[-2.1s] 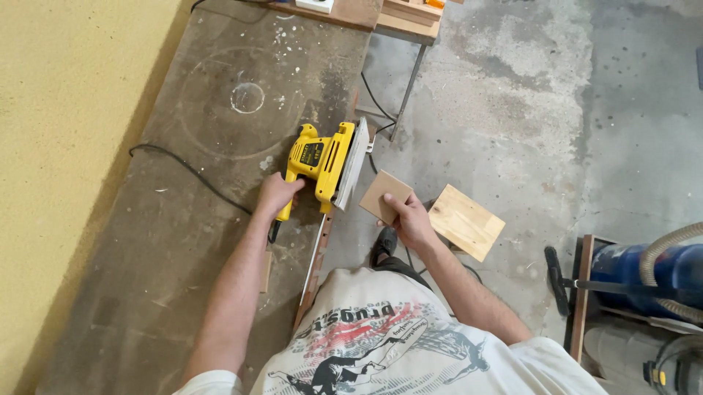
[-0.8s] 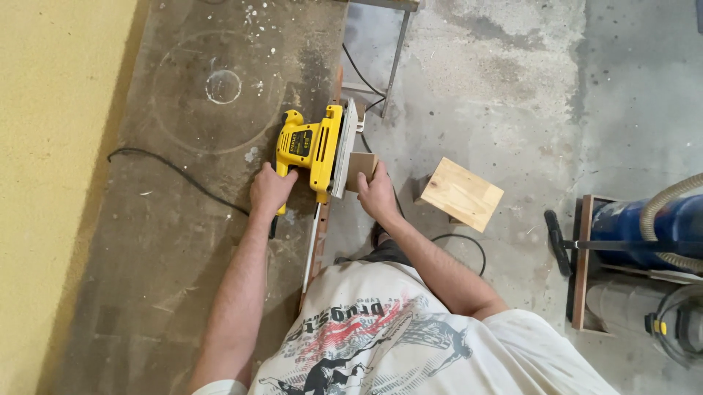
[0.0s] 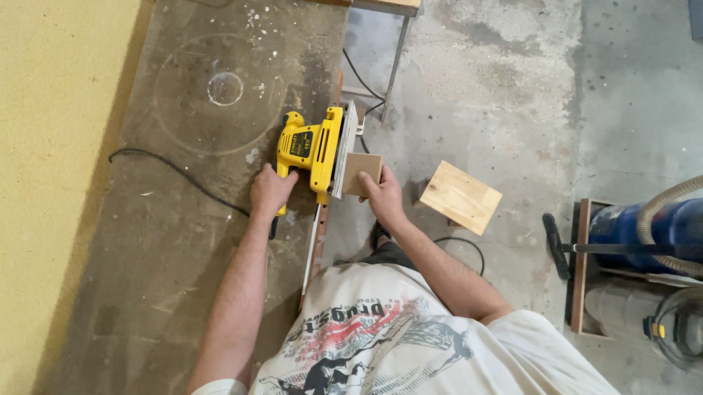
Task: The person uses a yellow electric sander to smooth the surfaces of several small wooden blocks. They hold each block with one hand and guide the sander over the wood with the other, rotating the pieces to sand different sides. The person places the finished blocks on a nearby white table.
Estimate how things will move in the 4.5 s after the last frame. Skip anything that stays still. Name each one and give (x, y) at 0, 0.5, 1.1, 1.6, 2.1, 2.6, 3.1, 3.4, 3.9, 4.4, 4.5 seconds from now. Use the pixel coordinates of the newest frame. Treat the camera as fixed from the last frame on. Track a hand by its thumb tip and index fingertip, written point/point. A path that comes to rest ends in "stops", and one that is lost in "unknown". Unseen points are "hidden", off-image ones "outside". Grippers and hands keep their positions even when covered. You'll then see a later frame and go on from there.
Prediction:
small square wooden block: (361, 174) (376, 169) (390, 171) (364, 177) (362, 175) (366, 176) (385, 183) (375, 178) (370, 169) (375, 186) (380, 177)
right hand: (364, 173)/(370, 172) (379, 176)/(378, 171) (386, 177)/(388, 170) (360, 180)/(369, 178) (357, 176)/(368, 175) (360, 177)/(369, 171) (385, 185)/(389, 176) (373, 179)/(380, 172) (371, 169)/(367, 162) (384, 194)/(385, 179) (389, 184)/(388, 171)

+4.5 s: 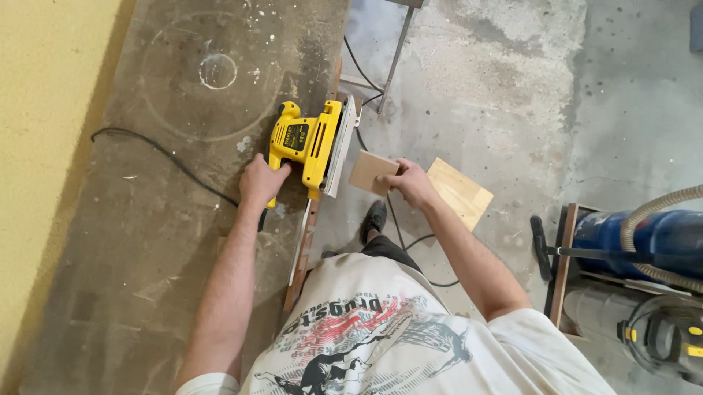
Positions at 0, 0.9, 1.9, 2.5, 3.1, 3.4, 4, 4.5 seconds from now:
small square wooden block: (373, 173) (363, 173) (368, 184) (393, 174) (363, 179) (364, 169) (370, 153) (386, 164)
right hand: (382, 181)/(383, 167) (360, 171)/(360, 163) (366, 178)/(371, 176) (396, 171)/(396, 166) (359, 177)/(364, 170) (363, 169)/(359, 159) (367, 153)/(369, 145) (386, 160)/(392, 158)

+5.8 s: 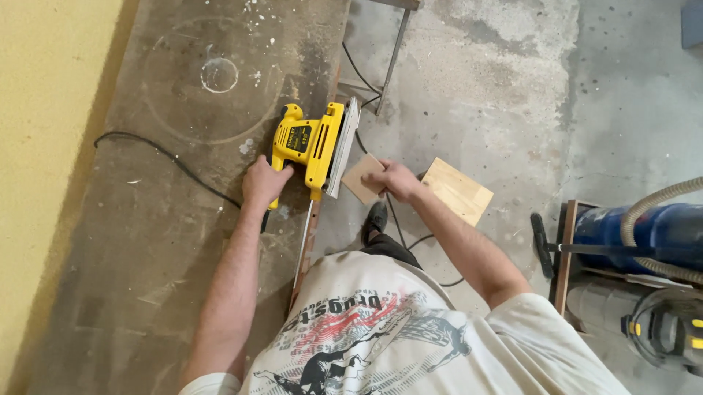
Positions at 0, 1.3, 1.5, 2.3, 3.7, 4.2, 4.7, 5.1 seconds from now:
small square wooden block: (365, 179) (384, 172) (378, 161) (374, 156) (369, 158) (370, 155) (416, 149) (447, 143)
right hand: (364, 177)/(366, 171) (384, 167)/(387, 163) (377, 158)/(381, 159) (368, 151)/(378, 154) (369, 156)/(373, 155) (368, 153)/(372, 152) (421, 154)/(421, 141) (448, 143)/(435, 135)

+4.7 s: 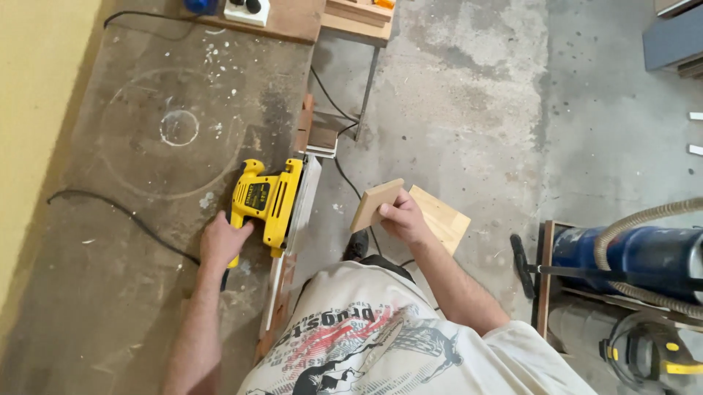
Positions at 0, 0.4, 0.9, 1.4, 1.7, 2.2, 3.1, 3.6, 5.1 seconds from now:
small square wooden block: (377, 204) (399, 211) (341, 230) (321, 226) (324, 217) (344, 217) (324, 219) (322, 230) (323, 224)
right hand: (382, 209)/(382, 197) (400, 212)/(387, 202) (340, 229)/(349, 224) (317, 225)/(328, 221) (320, 213)/(331, 211) (337, 219)/(354, 209) (316, 218)/(332, 215) (314, 232)/(329, 228) (315, 225)/(328, 226)

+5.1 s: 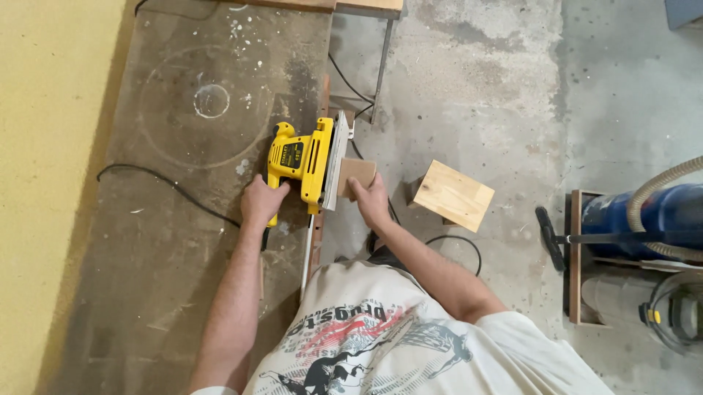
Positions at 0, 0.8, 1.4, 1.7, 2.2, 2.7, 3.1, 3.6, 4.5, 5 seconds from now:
small square wooden block: (357, 178) (373, 177) (357, 181) (359, 179) (399, 174) (396, 183) (398, 185) (355, 178) (356, 184) (403, 177)
right hand: (350, 178)/(362, 180) (371, 180)/(384, 179) (351, 184)/(363, 181) (351, 182)/(363, 180) (407, 174)/(402, 188) (402, 185)/(399, 178) (400, 190)/(397, 186) (354, 181)/(364, 180) (350, 185)/(360, 185) (406, 184)/(395, 184)

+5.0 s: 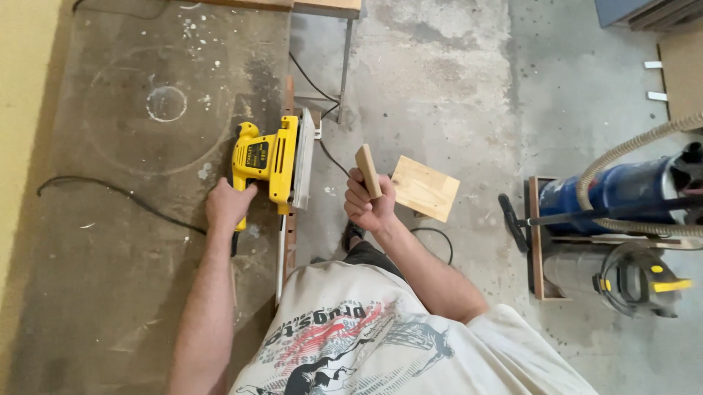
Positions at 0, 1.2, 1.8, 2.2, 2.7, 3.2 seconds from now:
small square wooden block: (369, 171) (251, 268) stops
small square wooden block: (233, 289) hidden (343, 190) (325, 177) (322, 167) (322, 182)
right hand: (372, 177)/(362, 178) (218, 330)/(215, 295) (348, 200)/(354, 163) (324, 178)/(331, 175) (315, 167)/(327, 166) (314, 180)/(326, 180)

